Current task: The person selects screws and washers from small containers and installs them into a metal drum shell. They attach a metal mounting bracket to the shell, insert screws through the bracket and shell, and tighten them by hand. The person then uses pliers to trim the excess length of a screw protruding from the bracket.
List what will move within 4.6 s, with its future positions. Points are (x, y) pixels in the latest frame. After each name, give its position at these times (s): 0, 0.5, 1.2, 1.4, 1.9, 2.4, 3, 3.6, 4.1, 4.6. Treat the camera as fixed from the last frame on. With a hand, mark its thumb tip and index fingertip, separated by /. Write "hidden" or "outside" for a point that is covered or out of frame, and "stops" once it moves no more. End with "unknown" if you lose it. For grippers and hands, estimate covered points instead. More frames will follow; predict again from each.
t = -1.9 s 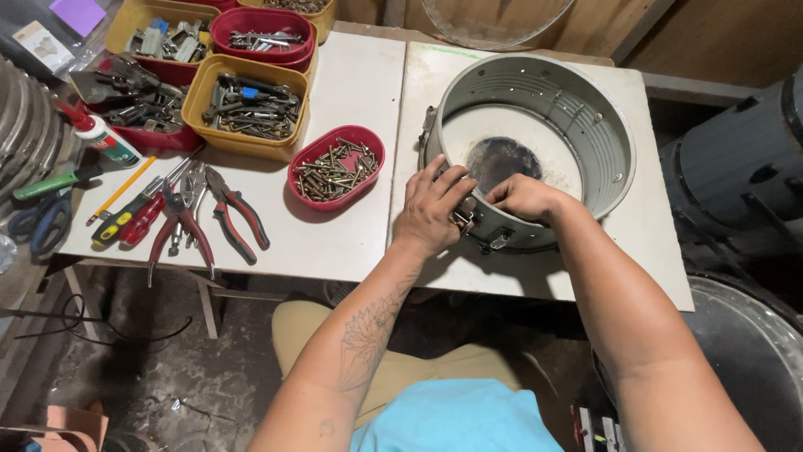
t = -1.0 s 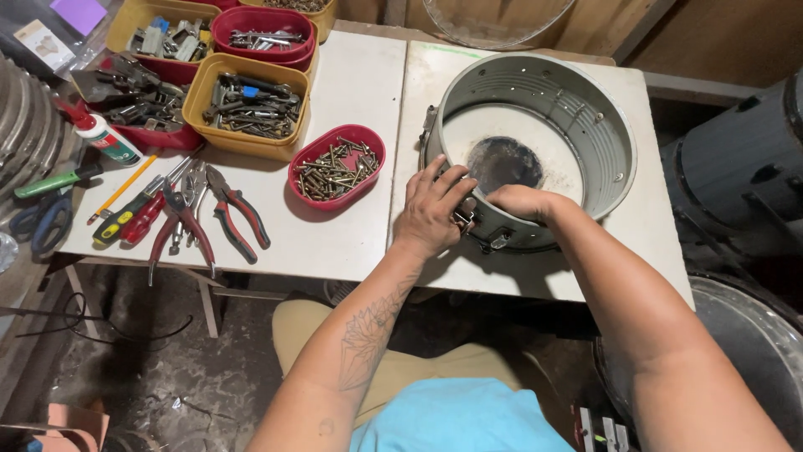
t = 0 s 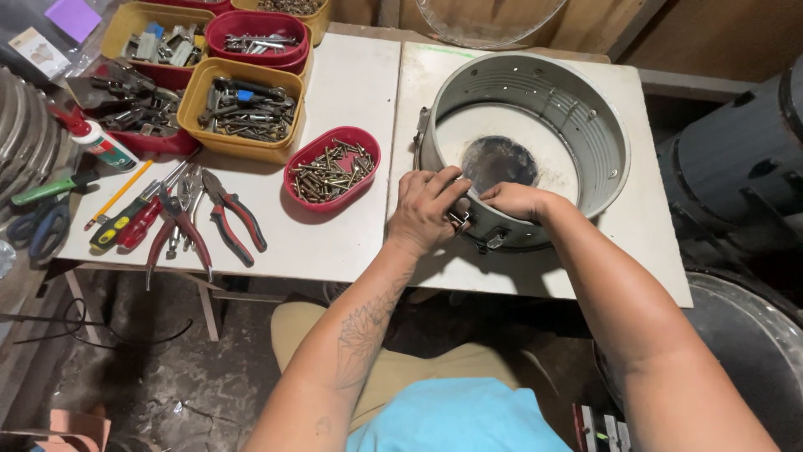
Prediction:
left hand: (475, 217)/(468, 184) (466, 214)/(469, 185) (477, 223)/(468, 184) (478, 220)/(468, 185) (475, 223)/(467, 185) (476, 218)/(468, 184) (478, 223)/(468, 184) (465, 215)/(470, 183) (482, 201)/(476, 169) (458, 196)/(459, 190)
right hand: (472, 208)/(472, 212) (469, 200)/(474, 205) (467, 203)/(469, 205) (470, 208)/(472, 210) (480, 187)/(482, 199) (475, 199)/(471, 202) (469, 205)/(469, 208) (468, 209)/(469, 211) (462, 214)/(465, 226) (481, 205)/(478, 215)

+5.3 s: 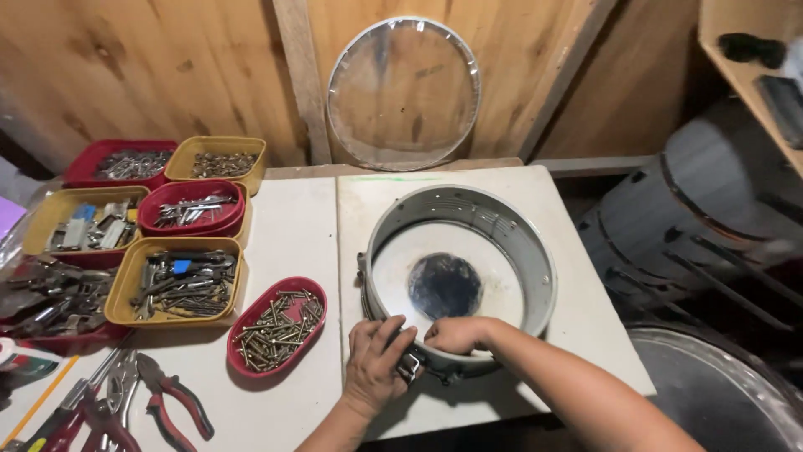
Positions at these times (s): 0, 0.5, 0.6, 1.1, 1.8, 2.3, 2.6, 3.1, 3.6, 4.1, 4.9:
cutting pliers with dark red handles: (98, 427) (98, 427) (98, 427) (98, 427) (98, 427) (98, 427) (98, 427) (98, 427) (98, 427) (98, 427) (125, 395)
left hand: (420, 357)/(412, 329) (428, 359)/(416, 328) (428, 358)/(417, 329) (434, 366)/(416, 334) (432, 368)/(416, 336) (424, 369)/(418, 336) (427, 369)/(417, 335) (412, 356)/(407, 321) (378, 355)/(366, 309) (204, 404)/(184, 397) (137, 424)/(98, 413)
right hand: (425, 345)/(435, 357) (424, 343)/(434, 355) (427, 349)/(440, 358) (422, 344)/(429, 355) (422, 347)/(433, 355) (423, 342)/(429, 349) (423, 342)/(432, 350) (416, 326)/(423, 334) (402, 330)/(408, 330) (405, 325)/(412, 330) (409, 319)/(410, 323)

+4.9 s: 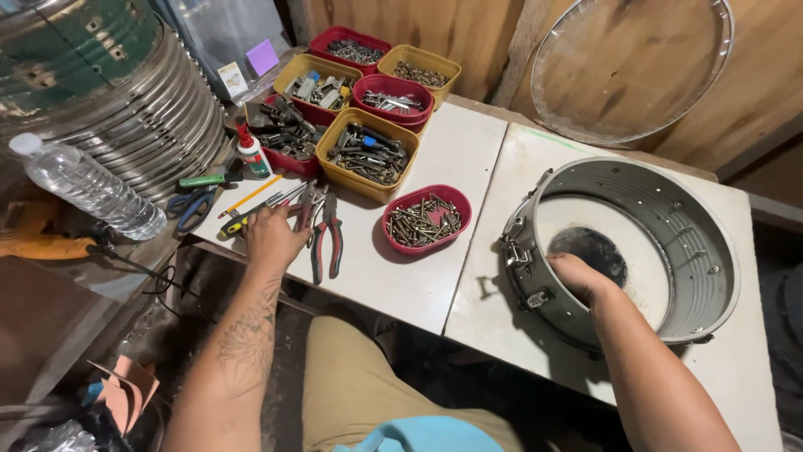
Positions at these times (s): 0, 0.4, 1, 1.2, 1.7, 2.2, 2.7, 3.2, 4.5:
cutting pliers with dark red handles: (301, 212) (300, 218) (401, 227) (460, 247) (468, 274) (463, 263) (461, 285) (475, 263) (672, 269)
left hand: (308, 232)/(288, 211) (290, 224)/(289, 211) (394, 232)/(392, 227) (450, 256)/(440, 266) (459, 276)/(452, 308) (463, 279)/(462, 266) (452, 281)/(450, 308) (474, 273)/(468, 291) (600, 313)/(574, 266)
right hand: (534, 265)/(530, 270) (535, 256)/(534, 260) (449, 240)/(449, 225) (465, 235)/(465, 246) (479, 252)/(474, 255) (471, 250)/(480, 249) (471, 271)/(475, 267) (485, 254)/(490, 251) (714, 246)/(684, 240)

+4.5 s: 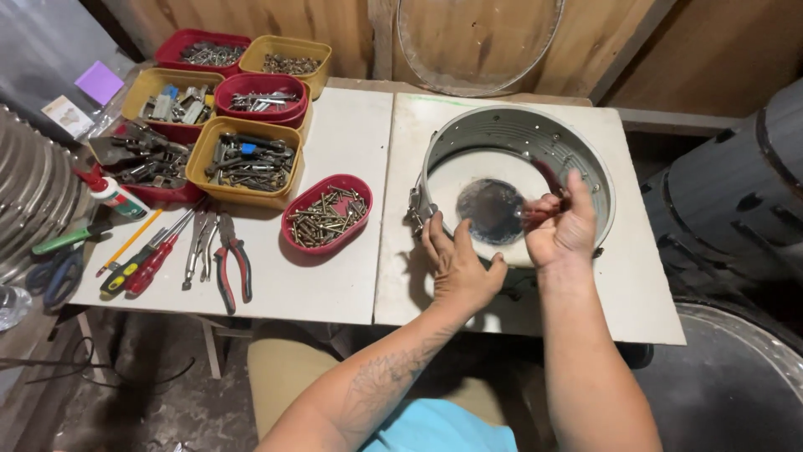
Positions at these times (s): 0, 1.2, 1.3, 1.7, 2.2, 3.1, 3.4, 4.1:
gray metal drum shell: (516, 201) (514, 225) stops
cutting pliers with dark red handles: (546, 201) (474, 204) (469, 199) (467, 197) (471, 212) (425, 199) (306, 251) (197, 252)
left hand: (499, 259)/(466, 222) (481, 221)/(473, 206) (477, 215)/(469, 203) (478, 216)/(462, 203) (490, 245)/(481, 246) (368, 239)/(365, 229) (306, 234)/(324, 257) (134, 247)/(133, 245)
right hand: (573, 170)/(551, 170) (493, 205)/(494, 190) (485, 209)/(482, 198) (459, 246)/(463, 220) (488, 247)/(483, 223) (429, 249)/(423, 216) (325, 318)/(317, 267) (462, 224)/(464, 207)

